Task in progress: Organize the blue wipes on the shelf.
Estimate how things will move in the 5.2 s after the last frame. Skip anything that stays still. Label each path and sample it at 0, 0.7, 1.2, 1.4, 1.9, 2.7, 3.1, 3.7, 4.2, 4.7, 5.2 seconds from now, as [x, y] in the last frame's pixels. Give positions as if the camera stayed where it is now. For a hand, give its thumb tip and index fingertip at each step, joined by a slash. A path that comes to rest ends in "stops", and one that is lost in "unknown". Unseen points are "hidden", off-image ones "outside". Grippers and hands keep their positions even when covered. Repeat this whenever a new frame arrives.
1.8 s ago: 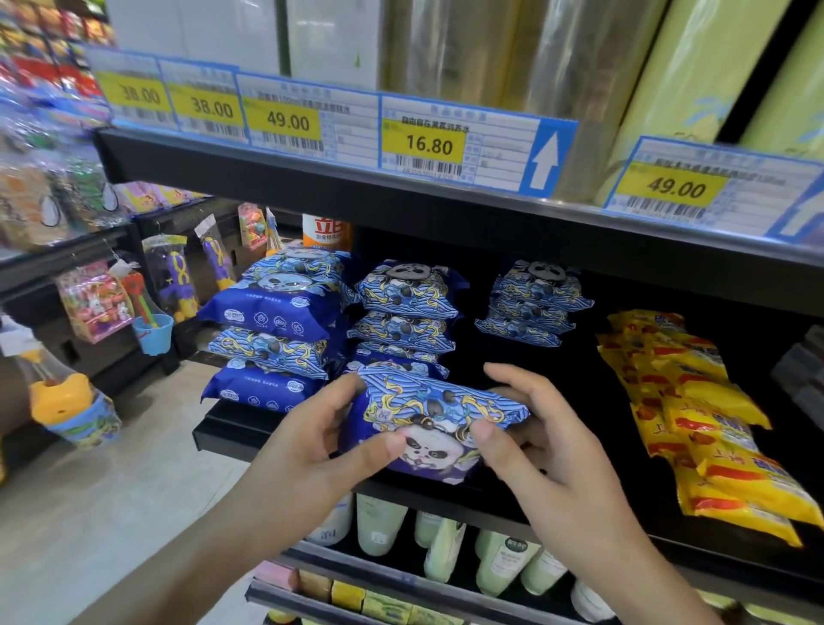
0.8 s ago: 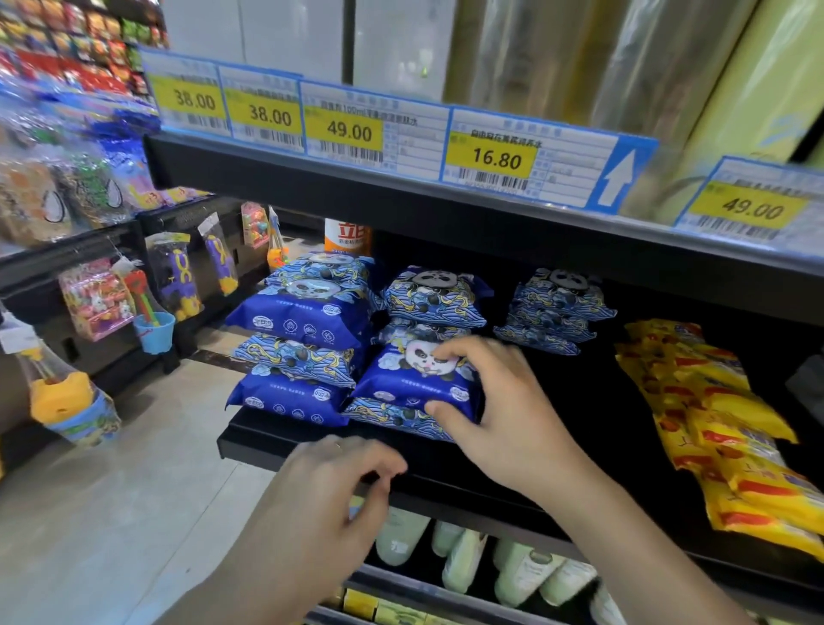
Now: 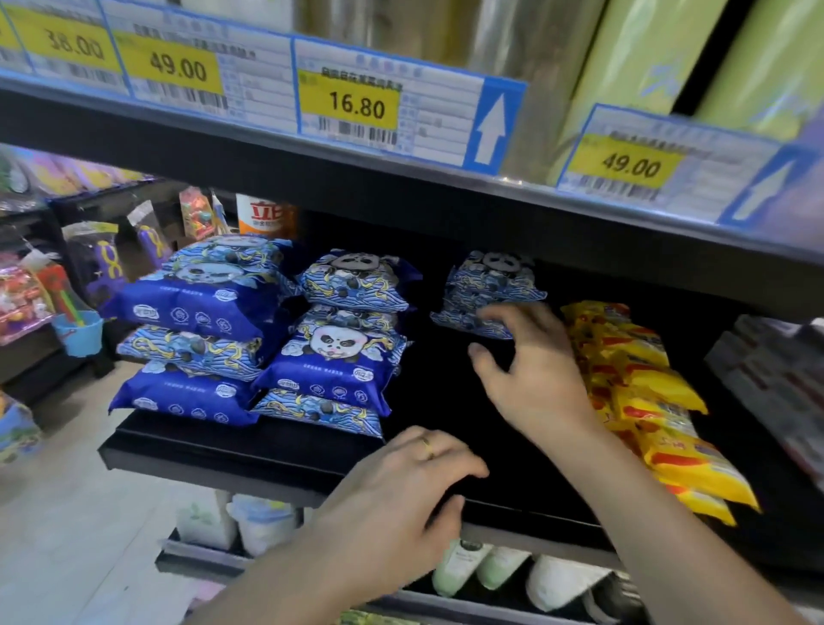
blue panda wipes pack: [494, 276] [488, 273] [503, 382] [486, 433] [462, 446] [425, 455] [427, 453] [376, 430] [370, 438] [395, 423] [393, 432]
left hand: [464, 494]/[489, 468] [487, 459]/[496, 433] [447, 399]/[449, 410] [479, 418]/[473, 402] [444, 431]/[452, 407] [380, 485]/[422, 397] [396, 488]/[396, 394] [364, 430]/[368, 384] [355, 429]/[366, 400] [302, 445]/[316, 359] [358, 477]/[357, 381]
right hand: [477, 345]/[480, 315] [499, 293]/[503, 252] [517, 436]/[520, 364] [504, 487]/[504, 408] [477, 512]/[503, 399] [458, 526]/[471, 400] [482, 444]/[460, 387] [402, 524]/[458, 363] [405, 504]/[400, 404] [421, 488]/[423, 385] [444, 446]/[415, 410]

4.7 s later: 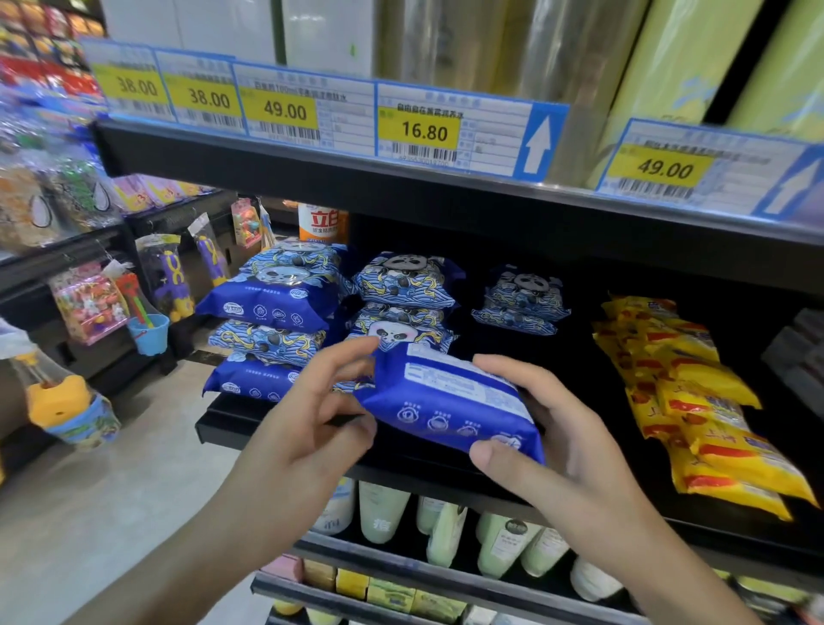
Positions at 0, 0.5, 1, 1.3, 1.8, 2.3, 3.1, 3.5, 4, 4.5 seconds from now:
blue panda wipes pack: [451, 402] [451, 409] [424, 413] [399, 406] [392, 304] [394, 316] stops
blue panda wipes pack: [524, 292] [524, 292] [524, 292] [524, 292] [524, 292] [524, 292] [516, 289] [524, 298] [523, 429] [524, 456]
left hand: [367, 422]/[381, 347] [422, 445]/[418, 365] [402, 416]/[403, 381] [385, 380]/[393, 384] [378, 489]/[403, 460] [405, 484]/[427, 463] [464, 473]/[473, 456] [450, 458]/[466, 449] [498, 418]/[498, 420] [493, 451]/[511, 432]
right hand: [476, 457]/[476, 368] [497, 418]/[469, 391] [489, 427]/[513, 325] [414, 465]/[404, 374] [399, 334]/[401, 281] [398, 348]/[403, 283] [519, 313]/[523, 276] [531, 315]/[534, 280] [523, 481]/[531, 417] [545, 519]/[550, 421]

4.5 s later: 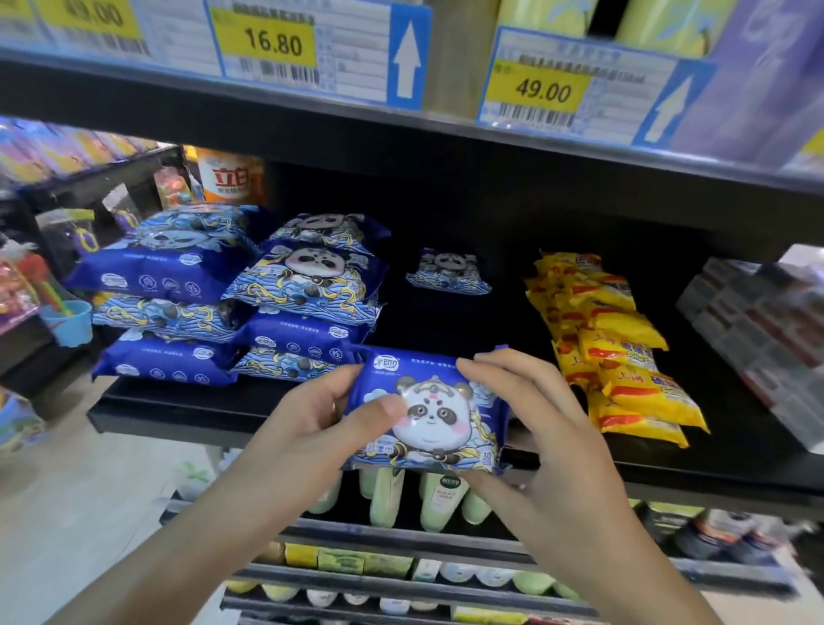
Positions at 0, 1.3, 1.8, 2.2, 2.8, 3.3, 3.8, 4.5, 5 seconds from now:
blue panda wipes pack: [429, 412] [430, 411] [436, 402] [442, 410] [434, 426] [445, 418] [434, 397] [442, 339] [444, 338]
left hand: [399, 410]/[422, 390] [388, 439]/[404, 361] [406, 431]/[412, 385] [360, 401]/[378, 321] [389, 447]/[423, 376] [407, 451]/[418, 378] [427, 398]/[424, 377] [416, 438]/[438, 418] [429, 437]/[441, 420]
right hand: [461, 472]/[458, 375] [445, 493]/[460, 354] [452, 442]/[456, 375] [473, 413]/[459, 384] [472, 392]/[442, 407] [544, 353]/[492, 358] [443, 483]/[435, 393] [457, 378]/[446, 318] [441, 291]/[446, 248]

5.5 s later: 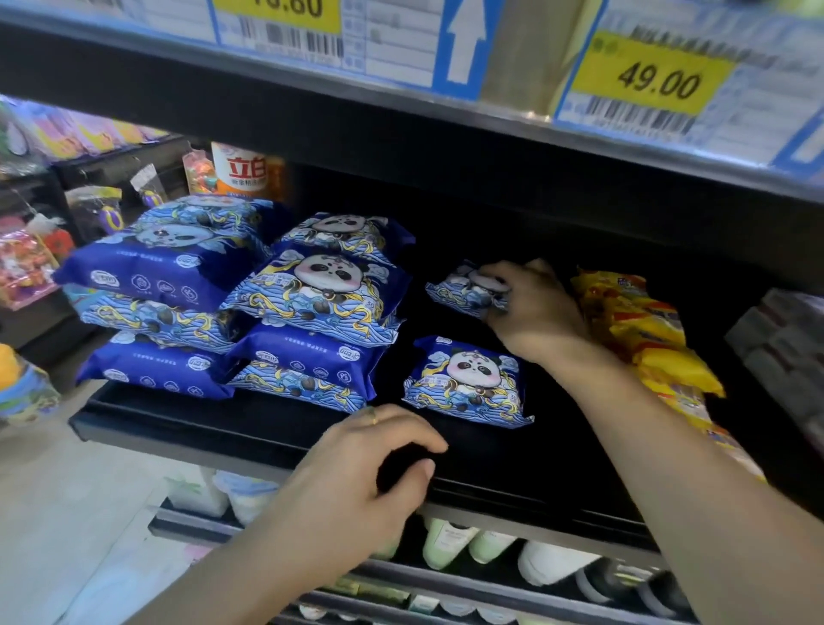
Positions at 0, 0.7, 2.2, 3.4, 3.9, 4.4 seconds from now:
blue panda wipes pack: [472, 290] [472, 466] [483, 507] [496, 575] [506, 506] [481, 481]
left hand: [428, 460]/[447, 447] [421, 437]/[436, 416] [427, 519]/[443, 424] [424, 514]/[478, 469] [438, 512]/[437, 403] [460, 466]/[465, 420]
right hand: [482, 308]/[482, 265] [495, 520]/[506, 429] [487, 582]/[512, 413] [538, 487]/[488, 474] [672, 466]/[638, 414] [481, 539]/[501, 410]

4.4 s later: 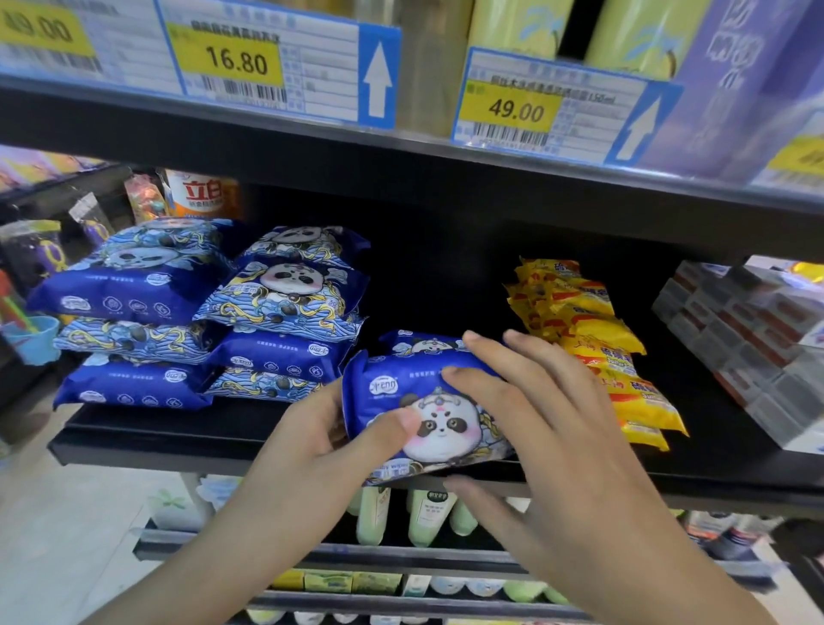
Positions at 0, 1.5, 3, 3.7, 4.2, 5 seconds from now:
blue panda wipes pack: [283, 296] [283, 296] [283, 296] [314, 300] [454, 370] [430, 342]
blue panda wipes pack: [427, 344] [437, 345] [420, 304] stops
blue panda wipes pack: [427, 416] [423, 279] hidden hidden [416, 279] hidden
blue panda wipes pack: [303, 244] [303, 244] [303, 244] [326, 237] [437, 248] [420, 253]
left hand: [419, 421]/[422, 388] [416, 368]/[432, 342] [302, 374]/[335, 325] [283, 321]/[304, 278] [445, 396]/[454, 374] [418, 378]/[433, 337]
right hand: [446, 487]/[451, 376] [438, 282]/[425, 248] [342, 243]/[340, 229] [338, 253]/[324, 219] [442, 259]/[438, 242] [422, 258]/[420, 241]

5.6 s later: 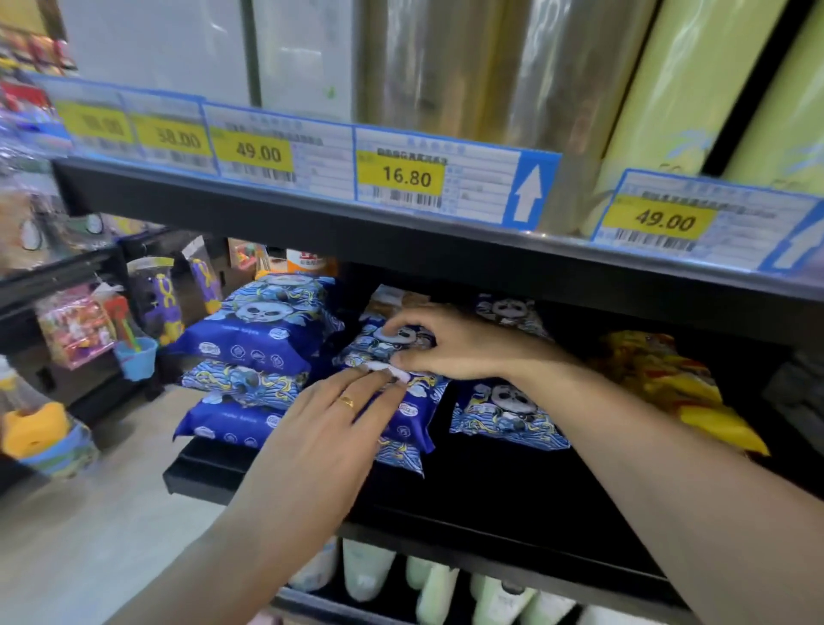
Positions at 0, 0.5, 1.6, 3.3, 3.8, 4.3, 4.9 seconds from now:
blue panda wipes pack: [393, 399] [386, 404] [521, 470] [533, 483] stops
blue panda wipes pack: [393, 341] [395, 339] [505, 355] [510, 349] [510, 349] [510, 349] hidden
blue panda wipes pack: [393, 454] [393, 454] [393, 454] [523, 416] [540, 408] [542, 403] [468, 406]
blue panda wipes pack: hidden hidden [403, 372] [514, 308] [522, 301] [516, 306] [496, 302]
left hand: [357, 452]/[386, 389] [351, 434]/[391, 386] [516, 490]/[534, 472] [502, 449]/[516, 420] [517, 449]/[546, 411] [509, 423]/[538, 383] [275, 382]/[283, 320]
right hand: [392, 356]/[383, 334] [401, 353]/[391, 324] [516, 367]/[499, 335] [513, 316]/[510, 305] [527, 308]/[523, 310] [509, 296]/[516, 310] [324, 281]/[324, 269]

